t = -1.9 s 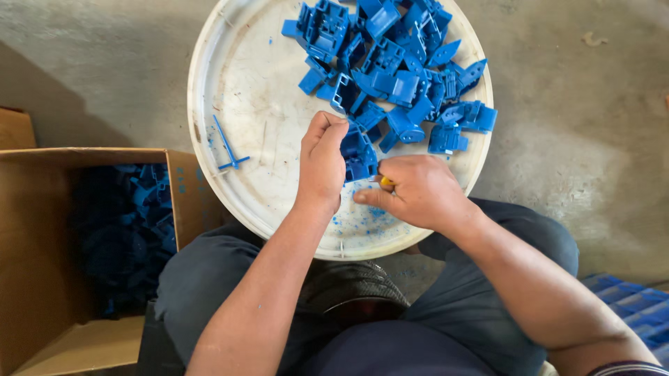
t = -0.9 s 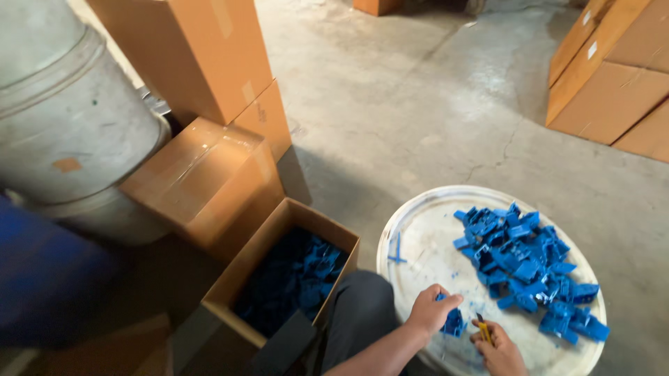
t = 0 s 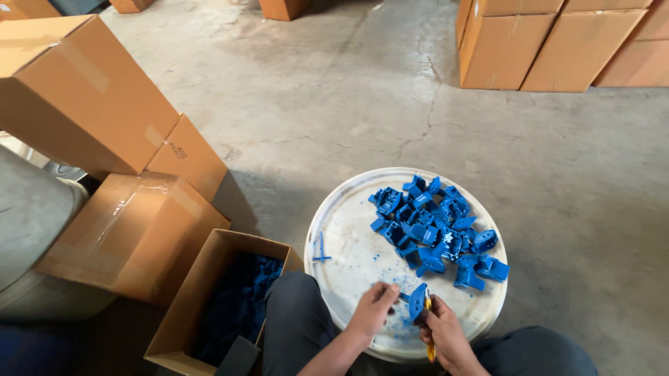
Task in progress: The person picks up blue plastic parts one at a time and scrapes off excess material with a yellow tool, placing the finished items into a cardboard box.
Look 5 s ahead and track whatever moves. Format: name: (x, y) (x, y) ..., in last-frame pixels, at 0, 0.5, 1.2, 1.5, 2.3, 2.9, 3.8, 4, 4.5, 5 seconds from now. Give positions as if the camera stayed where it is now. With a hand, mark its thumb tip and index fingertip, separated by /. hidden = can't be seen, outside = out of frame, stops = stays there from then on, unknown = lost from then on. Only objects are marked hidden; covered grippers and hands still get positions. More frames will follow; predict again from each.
blue plastic part: (417, 302) (384, 273) (397, 277) (398, 277) (394, 277) (421, 286) (423, 287) (420, 291) (418, 287) (418, 286)
yellow utility knife: (430, 324) (438, 354) (413, 302) (403, 313) (401, 303) (442, 318) stops
phone with black flip cover: (239, 357) (239, 357) (239, 357) (239, 357) (239, 357) (239, 357) (250, 338) (247, 348) (253, 335) (252, 335)
left hand: (397, 285)/(397, 294) (373, 258)/(380, 264) (391, 260)/(385, 261) (391, 260)/(385, 261) (388, 258)/(383, 259) (410, 283)/(402, 267) (253, 369)/(240, 328) (237, 354)/(234, 326) (257, 345)/(237, 329) (252, 347)/(233, 327)
right hand: (420, 308)/(418, 306) (442, 345)/(427, 334) (424, 318)/(417, 293) (414, 329)/(400, 305) (419, 329)/(408, 301) (438, 323)/(426, 314) (437, 318)/(427, 309) stops

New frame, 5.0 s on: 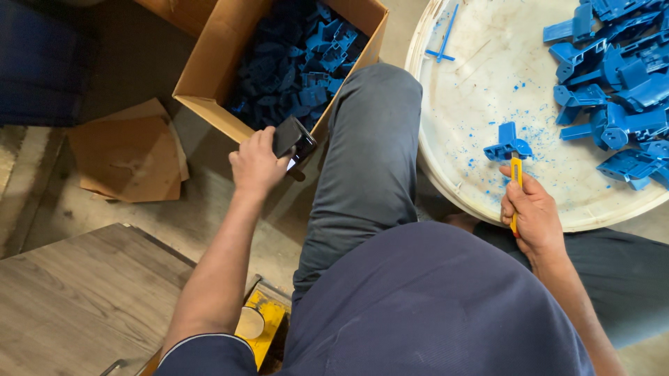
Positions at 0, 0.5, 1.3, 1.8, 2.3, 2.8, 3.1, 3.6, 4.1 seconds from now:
blue plastic part: (508, 145) (509, 141) (516, 142) (556, 120) (553, 130) (555, 128) (565, 131) (569, 140) (558, 134)
yellow utility knife: (515, 185) (517, 179) (531, 172) (562, 170) (567, 172) (554, 165) (552, 166) (537, 173) (548, 173)
phone with black flip cover: (292, 143) (291, 144) (343, 176) stops
left hand: (290, 153)/(271, 128) (296, 171)/(274, 136) (513, 119)/(535, 126) (562, 89)/(573, 88) (561, 107)/(576, 96) (567, 96)/(552, 110) (579, 99)/(562, 103) (579, 108)/(566, 109) (565, 104)/(553, 107)
right hand: (509, 183)/(500, 170) (511, 180)/(501, 167) (532, 190)/(512, 168) (569, 190)/(550, 161) (573, 194)/(569, 161) (561, 186)/(549, 156) (560, 186)/(552, 159) (543, 193)/(521, 178) (553, 194)/(557, 160)

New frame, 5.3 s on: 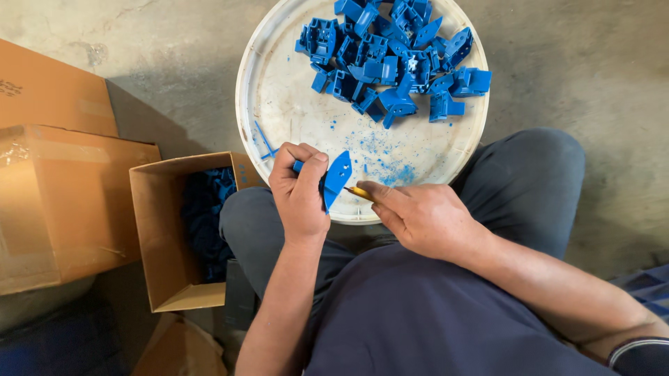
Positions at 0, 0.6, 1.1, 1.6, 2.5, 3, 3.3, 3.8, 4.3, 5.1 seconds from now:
blue plastic part: (334, 179) (326, 186) (347, 182) (345, 202) (356, 205) (354, 204) (355, 201) (358, 202) (353, 200) (355, 207)
yellow utility knife: (361, 193) (388, 166) (381, 171) (377, 208) (373, 213) (373, 206) (375, 210) (378, 202) (385, 199) (382, 207)
left hand: (320, 159)/(312, 169) (304, 161)/(306, 171) (364, 205)/(348, 169) (370, 228)/(357, 192) (377, 229)/(370, 199) (385, 214)/(366, 192) (385, 218)/(369, 193) (391, 208)/(363, 187) (386, 213)/(360, 185) (385, 225)/(365, 194)
right hand: (377, 208)/(363, 182) (380, 187)/(375, 172) (378, 179)/(380, 190) (390, 212)/(379, 203) (382, 216)/(380, 208) (388, 212)/(379, 201) (389, 216)/(382, 203) (392, 208)/(383, 195) (393, 206)/(391, 197) (387, 213)/(387, 203)

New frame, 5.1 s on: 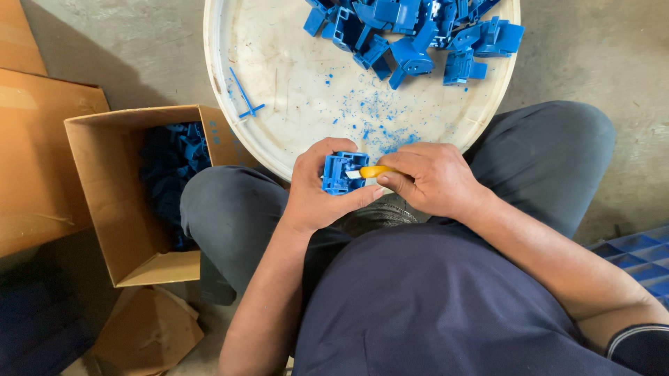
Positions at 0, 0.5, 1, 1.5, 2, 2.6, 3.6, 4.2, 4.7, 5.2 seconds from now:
yellow utility knife: (374, 171) (372, 170) (374, 163) (374, 168) (372, 167) (371, 166) (372, 165) (373, 165) (372, 162) (377, 158)
left hand: (378, 193)/(357, 157) (377, 191)/(354, 157) (376, 177)/(355, 149) (363, 175)/(358, 150) (366, 174)/(359, 150) (363, 173)/(358, 148) (362, 173)/(360, 148) (364, 174)/(360, 148) (382, 181)/(355, 150) (388, 178)/(351, 146)
right hand: (381, 179)/(381, 167) (379, 177)/(382, 164) (383, 168)/(379, 162) (382, 168)/(385, 169) (381, 168)/(382, 166) (381, 167)/(384, 167) (381, 168)/(385, 168) (381, 168)/(384, 168) (384, 171)/(374, 145) (386, 159)/(385, 159)

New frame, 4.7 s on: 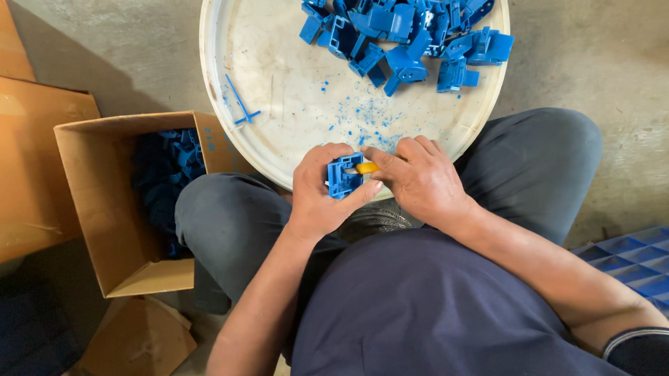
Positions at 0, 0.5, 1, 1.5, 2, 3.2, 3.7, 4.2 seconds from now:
left hand: (375, 186)/(349, 155) (381, 183)/(345, 152) (386, 181)/(355, 157) (379, 172)/(352, 149) (382, 178)/(348, 146) (379, 181)/(350, 155) (369, 192)/(354, 156) (362, 193)/(351, 156)
right hand: (378, 176)/(367, 151) (380, 164)/(379, 164) (385, 176)/(379, 176) (379, 173)/(374, 177) (384, 173)/(372, 155) (390, 176)/(368, 156) (374, 182)/(367, 177) (375, 179)/(367, 166)

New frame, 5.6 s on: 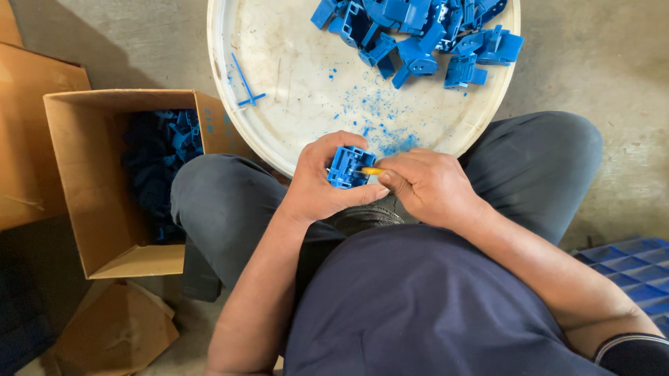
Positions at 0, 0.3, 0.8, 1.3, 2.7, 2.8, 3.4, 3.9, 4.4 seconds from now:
blue plastic part: (351, 167) (352, 170) (350, 168) (351, 169) (351, 140) (381, 154) (397, 160) (371, 147) (377, 137)
yellow utility knife: (372, 171) (370, 177) (377, 173) (373, 180) (443, 127) (438, 131) (433, 139) (411, 141) (415, 138)
left hand: (381, 192)/(365, 155) (381, 198)/(367, 156) (378, 201)/(364, 156) (376, 201)/(365, 153) (333, 141)/(354, 116) (364, 150)/(387, 124) (350, 136)/(338, 105) (365, 123)/(361, 137) (381, 124)/(373, 130)
right hand: (382, 176)/(382, 169) (379, 181)/(379, 176) (383, 177)/(383, 170) (382, 186)/(379, 178) (434, 136)/(416, 133) (425, 145)/(413, 131) (419, 163)/(412, 134) (404, 151)/(394, 127) (417, 145)/(409, 133)

